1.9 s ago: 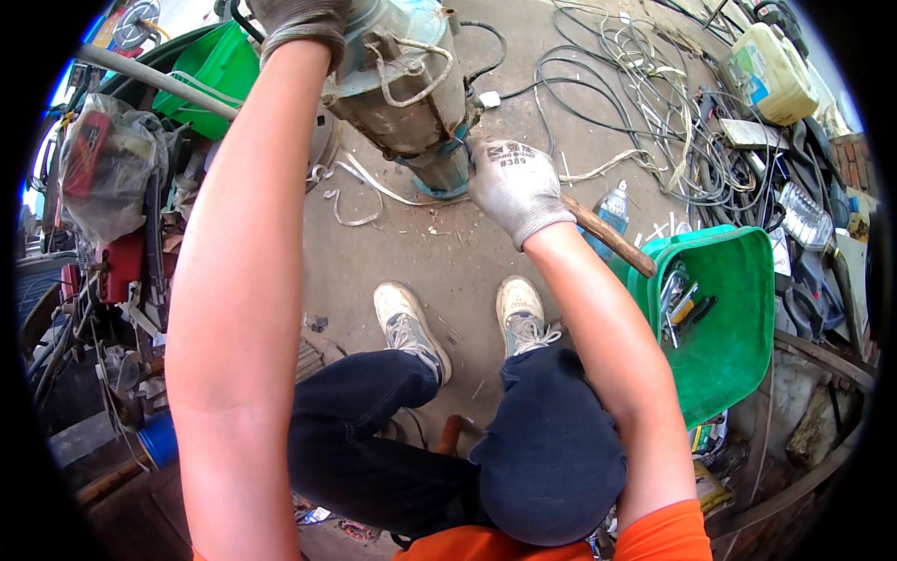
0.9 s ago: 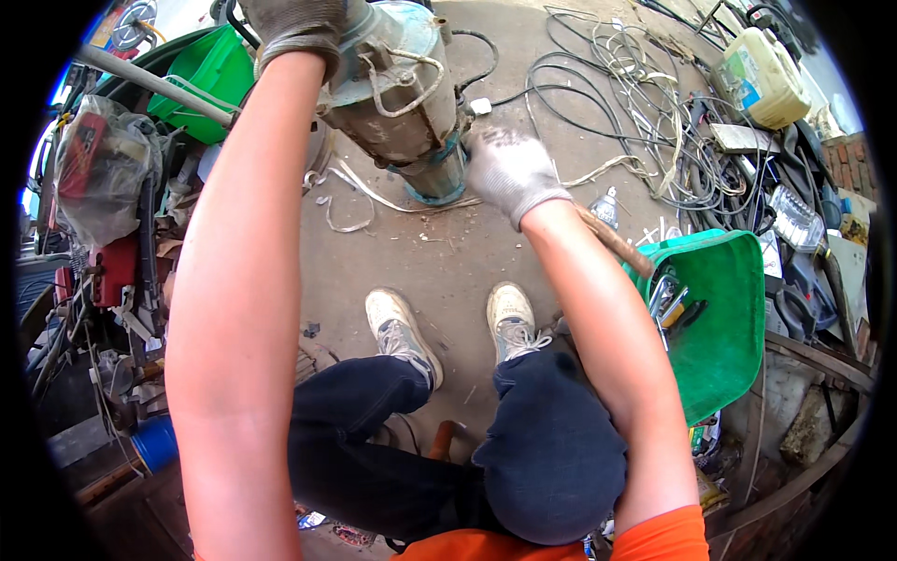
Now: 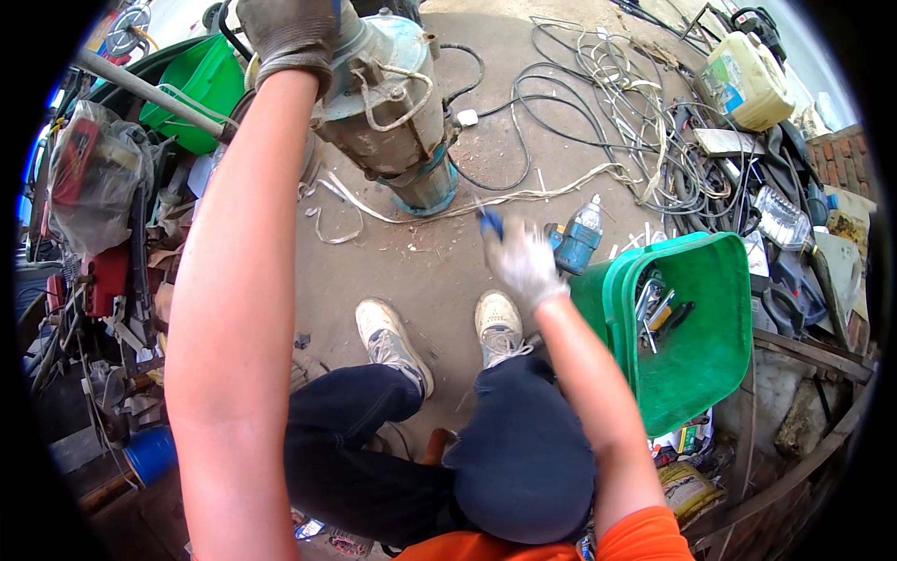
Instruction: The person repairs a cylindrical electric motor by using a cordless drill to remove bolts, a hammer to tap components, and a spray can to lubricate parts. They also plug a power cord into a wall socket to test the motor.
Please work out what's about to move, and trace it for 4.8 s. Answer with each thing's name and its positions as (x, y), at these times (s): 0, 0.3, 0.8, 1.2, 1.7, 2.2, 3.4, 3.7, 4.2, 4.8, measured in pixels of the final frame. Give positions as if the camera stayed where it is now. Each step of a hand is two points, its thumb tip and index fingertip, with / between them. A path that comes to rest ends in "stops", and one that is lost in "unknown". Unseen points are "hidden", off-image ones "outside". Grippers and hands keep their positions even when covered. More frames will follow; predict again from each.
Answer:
cylindrical pump motor with black pipe: (385, 112) (385, 107) (386, 74) (393, 65) (390, 107) stops
white plug with black power cord: (467, 118) (467, 118) (466, 121) (483, 129) hidden hidden hidden hidden hidden hidden
long wooden-handled screwdriver: (521, 259) (549, 339) hidden hidden hidden hidden (556, 445) stops
left hand: outside outside (237, 1)/outside (233, 5)/(266, 4) (311, 125)/outside unknown
right hand: (491, 223)/(503, 232) (530, 312)/(539, 307) (467, 127)/(471, 112) (478, 142)/(482, 135) unknown

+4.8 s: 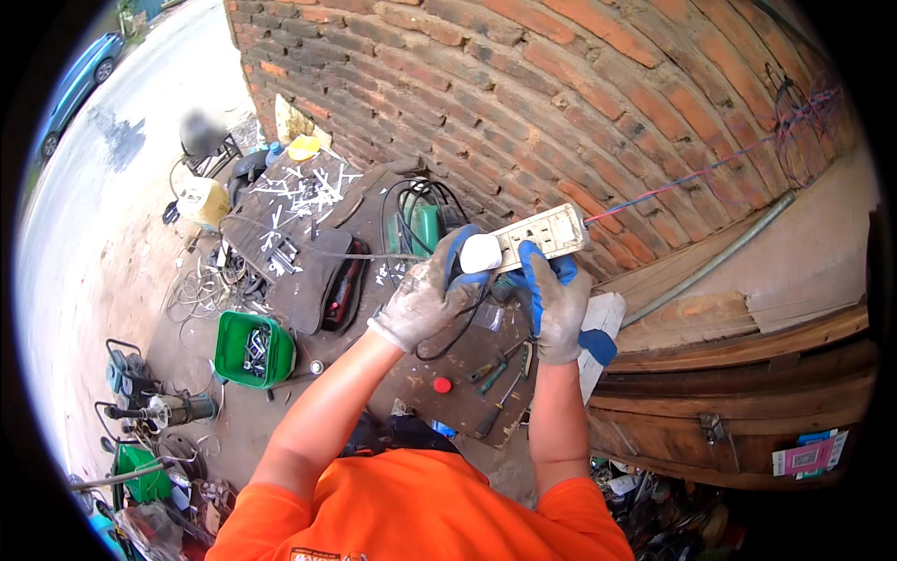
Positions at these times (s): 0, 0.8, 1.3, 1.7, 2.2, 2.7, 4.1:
white plug with black power cord: (479, 254) (535, 248) (545, 253) (543, 253) (525, 249) (520, 261) (180, 364)
white power strip: (533, 238) (575, 236) (589, 235) (591, 235) (595, 239) (618, 239) hidden
left hand: (472, 282)/(463, 230) (520, 280)/(512, 229) (533, 284)/(525, 233) (533, 284)/(526, 235) (520, 282)/(509, 230) (516, 291)/(499, 239) (211, 448)/(215, 447)
right hand: (528, 252)/(527, 236) (579, 242)/(573, 227) (580, 253)/(582, 230) (585, 243)/(583, 228) (595, 240)/(590, 230) (617, 240)/(617, 242) (189, 351)/(186, 342)

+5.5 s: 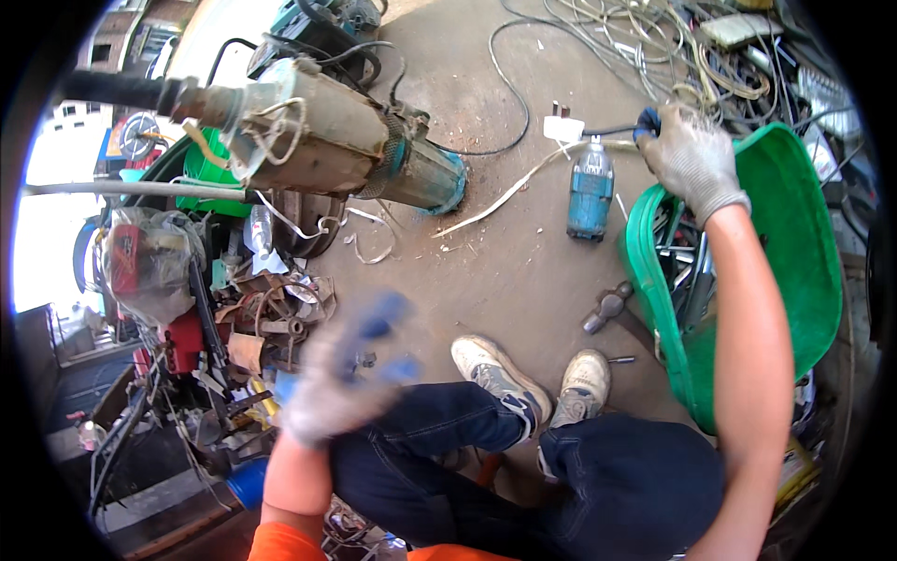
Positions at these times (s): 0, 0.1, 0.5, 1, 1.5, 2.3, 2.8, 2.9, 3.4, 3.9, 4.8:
cylindrical pump motor with black pipe: (322, 140) (322, 140) (304, 137) (287, 121) (302, 122) (341, 138) (347, 137) (359, 131) (362, 130) (333, 161) (337, 152)
white plug with black power cord: (562, 128) (556, 131) (546, 128) (542, 130) (558, 128) (570, 125) (566, 126) (568, 125) (557, 123) (554, 122) (578, 128)
left hand: (376, 364)/(366, 306) (189, 279)/(178, 231) (131, 59)/(138, 50) (155, 22)/(159, 23) (165, 22)/(167, 25) (152, 51)/(161, 59) (183, 35)/(189, 25) (203, 6)/(204, 6) outside (164, 70)/(165, 70) (149, 87)/(156, 94)

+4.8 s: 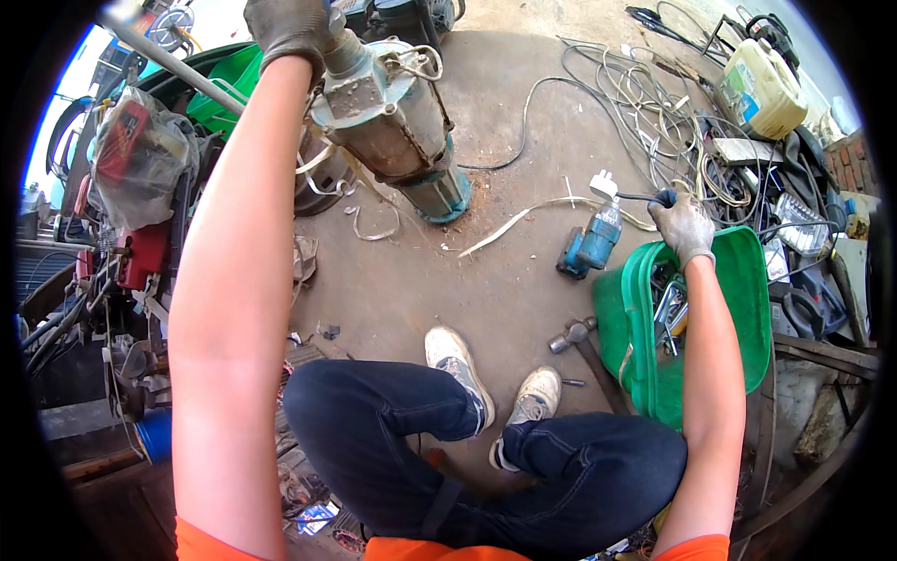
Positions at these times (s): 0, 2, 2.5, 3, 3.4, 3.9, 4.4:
cylindrical pump motor with black pipe: (390, 123) hidden (378, 148) stops
right hand: (657, 206)/(666, 204) (664, 469)/(668, 450) (685, 331)/(660, 331) (783, 425)/(762, 428) (782, 360)/(774, 348) (600, 242)/(571, 226) (746, 398)/(749, 369)

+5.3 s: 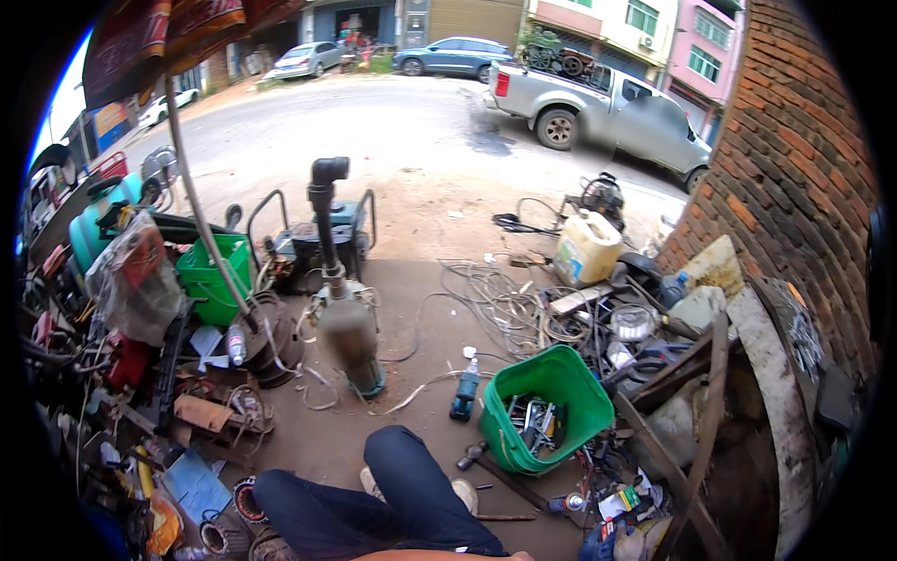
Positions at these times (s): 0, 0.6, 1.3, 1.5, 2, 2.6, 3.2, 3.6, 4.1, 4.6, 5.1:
left hand: outside outside (421, 550)/(426, 543) (320, 418)/(363, 413) (331, 374)/(347, 366) (375, 384)/(374, 384) (313, 330)/(332, 322) (309, 321)/(357, 325) (257, 316)/(282, 309) (277, 235)/(283, 218) (328, 236)/(328, 239)
right hand: (618, 520)/(613, 529) (624, 510)/(629, 517) (524, 356)/(507, 373) (455, 336)/(433, 359) (406, 326)/(408, 343) (385, 378)/(395, 375) (356, 394)/(369, 395) (343, 439)/(344, 436) (329, 432)/(332, 431) (491, 495)/(497, 482) (499, 519)/(505, 517)

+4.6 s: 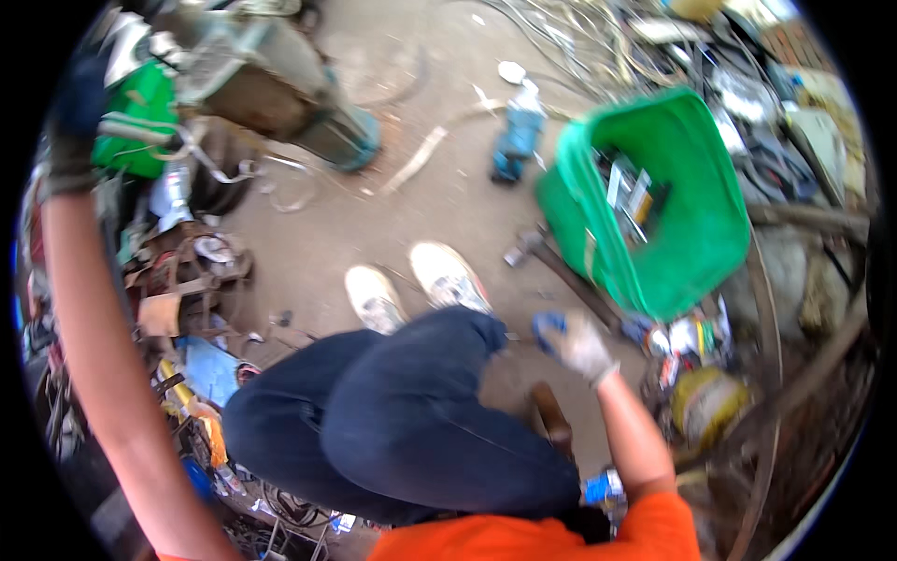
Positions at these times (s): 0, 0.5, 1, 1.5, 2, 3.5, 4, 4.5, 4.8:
cylindrical pump motor with black pipe: (266, 87) (239, 75) (231, 52) (245, 38) (247, 41) (244, 25) (247, 25) (225, 38) (217, 45)
long wooden-handled screwdriver: hidden (563, 335) (434, 136) (408, 101) (412, 99) (468, 60) (482, 108) (439, 153) (456, 146)
right hand: (552, 319)/(561, 298) (552, 335)/(559, 330) (418, 135)/(416, 98) (380, 97)/(379, 77) (385, 95)/(376, 77) (392, 57)/(387, 58) (413, 74)/(413, 65) (385, 130)/(374, 111) (377, 127)/(368, 117)

